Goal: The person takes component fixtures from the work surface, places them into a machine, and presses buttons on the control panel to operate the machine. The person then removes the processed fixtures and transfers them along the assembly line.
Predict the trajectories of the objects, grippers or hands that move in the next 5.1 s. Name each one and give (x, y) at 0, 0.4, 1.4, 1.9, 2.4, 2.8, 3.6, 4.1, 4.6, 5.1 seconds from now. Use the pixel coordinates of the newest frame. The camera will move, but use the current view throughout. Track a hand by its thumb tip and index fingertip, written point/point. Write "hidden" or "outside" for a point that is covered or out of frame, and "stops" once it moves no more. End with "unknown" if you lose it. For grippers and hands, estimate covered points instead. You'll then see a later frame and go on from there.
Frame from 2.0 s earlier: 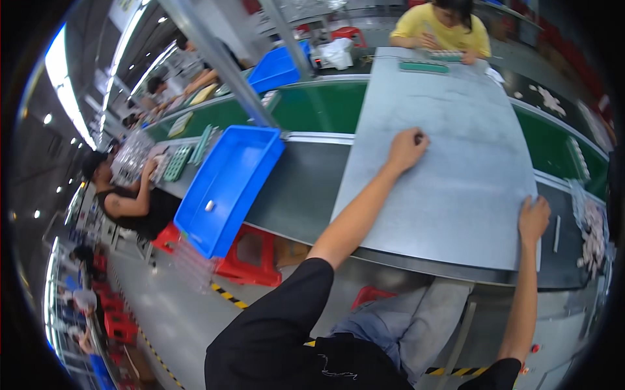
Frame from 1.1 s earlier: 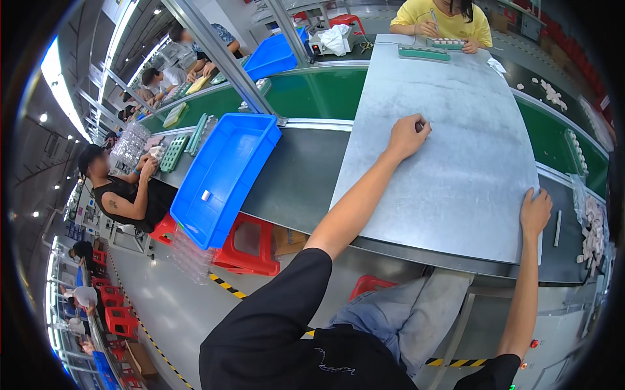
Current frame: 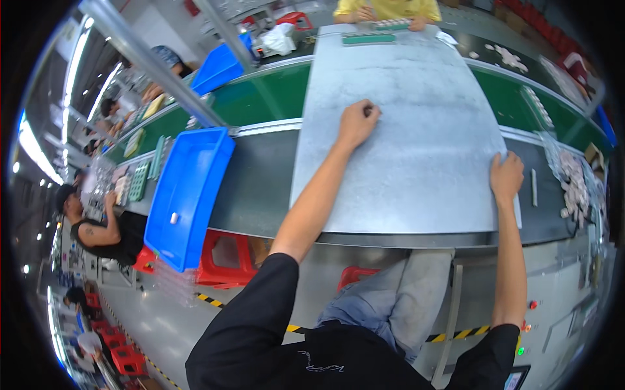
green and metal fixture with pale components: (391, 25) (391, 25) (391, 25) (391, 25) (391, 25) (391, 25) (406, 84) (445, 169) stops
green and metal fixture with pale components: (537, 107) (537, 107) (537, 107) (537, 107) (537, 107) (537, 107) (537, 107) (537, 107) (512, 97) (494, 81)
left hand: (377, 108)/(374, 113) (370, 107)/(369, 113) (367, 104)/(366, 111) (369, 105)/(367, 112) (370, 105)/(369, 111) (375, 96)/(364, 89) (400, 110)/(378, 92) (430, 189)/(416, 179) (411, 145)/(408, 167) (418, 152)/(412, 166)
right hand: (499, 154)/(509, 154) (493, 152)/(504, 156) (493, 152)/(501, 156) (494, 153)/(501, 157) (494, 153)/(502, 157) (496, 153)/(504, 157) (493, 154)/(501, 157) (494, 153)/(503, 157) (510, 114)/(526, 110) (493, 93)/(510, 94)

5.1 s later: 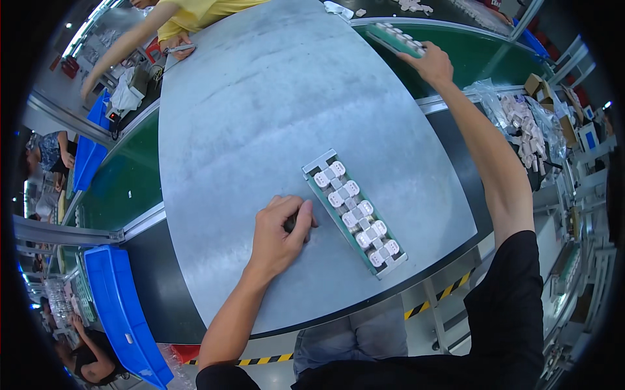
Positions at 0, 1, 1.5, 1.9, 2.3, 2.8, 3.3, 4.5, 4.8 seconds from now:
green and metal fixture with pale components: (353, 214) (336, 192) (336, 180) (397, 259) (538, 386) (545, 368) (550, 365) hidden hidden
green and metal fixture with pale components: (398, 42) (335, 64) stops
left hand: (309, 205)/(308, 224) (294, 180)/(303, 202) (275, 165)/(281, 185) (272, 164)/(279, 183) (266, 162)/(272, 180) (266, 165)/(271, 182) (267, 166)/(270, 184) (272, 165)/(274, 180) (271, 166)/(274, 181)
right hand: (399, 55)/(421, 47) (332, 227)/(360, 167) (340, 212)/(361, 177) (382, 294)/(414, 246) (520, 371)/(540, 362) (535, 359)/(542, 365) (539, 355)/(545, 362) (497, 377)/(504, 379) (493, 375)/(501, 376)

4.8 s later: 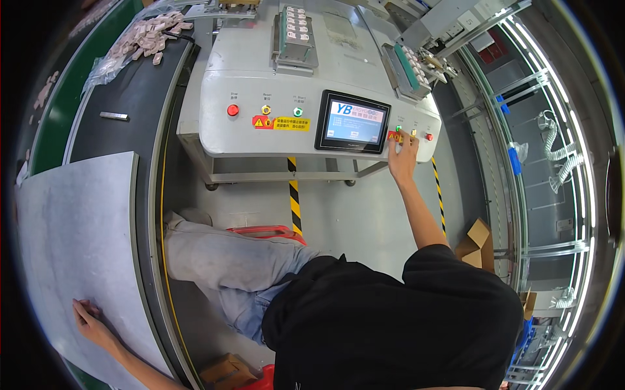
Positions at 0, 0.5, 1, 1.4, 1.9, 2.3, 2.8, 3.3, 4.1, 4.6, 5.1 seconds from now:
green and metal fixture with pale components: (296, 32) (296, 32) (294, 28) (294, 27) (312, 38) (328, 52) (158, 139) hidden hidden hidden hidden
left hand: (74, 300)/(87, 301) (76, 300)/(89, 302) (76, 300)/(90, 302) (76, 299)/(89, 301) (76, 299)/(89, 301) (74, 296)/(88, 298) (122, 244)/(120, 223) (95, 327)/(90, 325) (89, 374)/(97, 382) (96, 380)/outside (64, 334)/(65, 336)
right hand: (391, 140)/(400, 130) (385, 107)/(392, 103) (279, 48)/(314, 28) (282, 48)/(309, 32) (316, 57)/(332, 35) (329, 71)/(344, 55) (220, 161)/(212, 94) (155, 346)/(92, 312) (98, 240)/(92, 231) (100, 240)/(92, 231) (98, 239)/(94, 235)

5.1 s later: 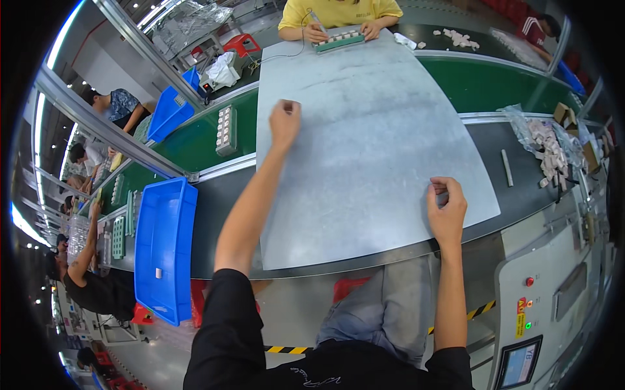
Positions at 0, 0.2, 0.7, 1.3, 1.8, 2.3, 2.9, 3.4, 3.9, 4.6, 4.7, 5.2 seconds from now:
green and metal fixture with pale components: (340, 41) (340, 41) (340, 41) (340, 41) (340, 41) (340, 41) (340, 41) (340, 41) (340, 41) (317, 80) (343, 85) (391, 167)
left hand: (298, 104)/(294, 104) (335, 110)/(339, 114) (340, 118)/(344, 123) (346, 123)/(349, 127) (347, 123)/(349, 128) (347, 123)/(349, 128) (348, 124)/(349, 128) (349, 124)/(350, 129) (345, 124)/(347, 128) (309, 96)/(296, 82) (328, 107)/(317, 95) (373, 187)/(357, 182)

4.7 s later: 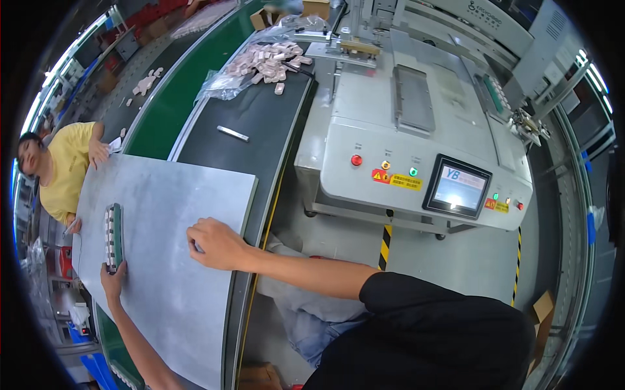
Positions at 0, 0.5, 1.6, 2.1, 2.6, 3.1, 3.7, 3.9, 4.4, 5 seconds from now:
green and metal fixture with pale components: (113, 237) (166, 270) (285, 256) (430, 111) (419, 102) (413, 86) (411, 95) (408, 86) stops
left hand: (122, 267)/(112, 267) (176, 292)/(172, 298) (135, 283)/(134, 277) stops
right hand: (192, 250)/(197, 248) (183, 266)/(186, 249) (325, 261)/(322, 233) (434, 131)/(460, 110) (413, 121)/(450, 99) (407, 101)/(445, 86) (405, 120)/(443, 89) (414, 124)/(440, 92) (417, 117)/(437, 87) (396, 196)/(410, 169)

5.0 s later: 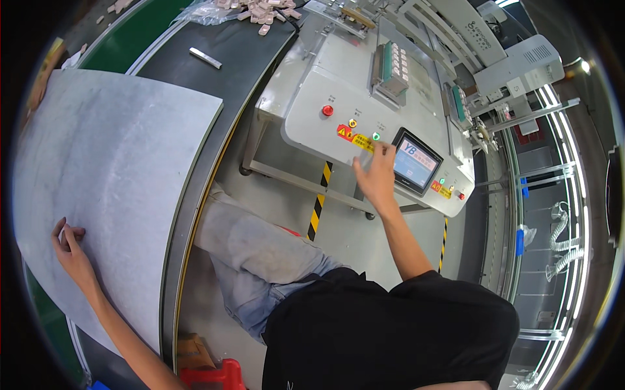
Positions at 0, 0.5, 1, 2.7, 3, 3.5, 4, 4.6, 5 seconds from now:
right hand: (359, 159)/(378, 137) (362, 158)/(375, 144) (359, 159)/(376, 141) (236, 256)/(243, 212) stops

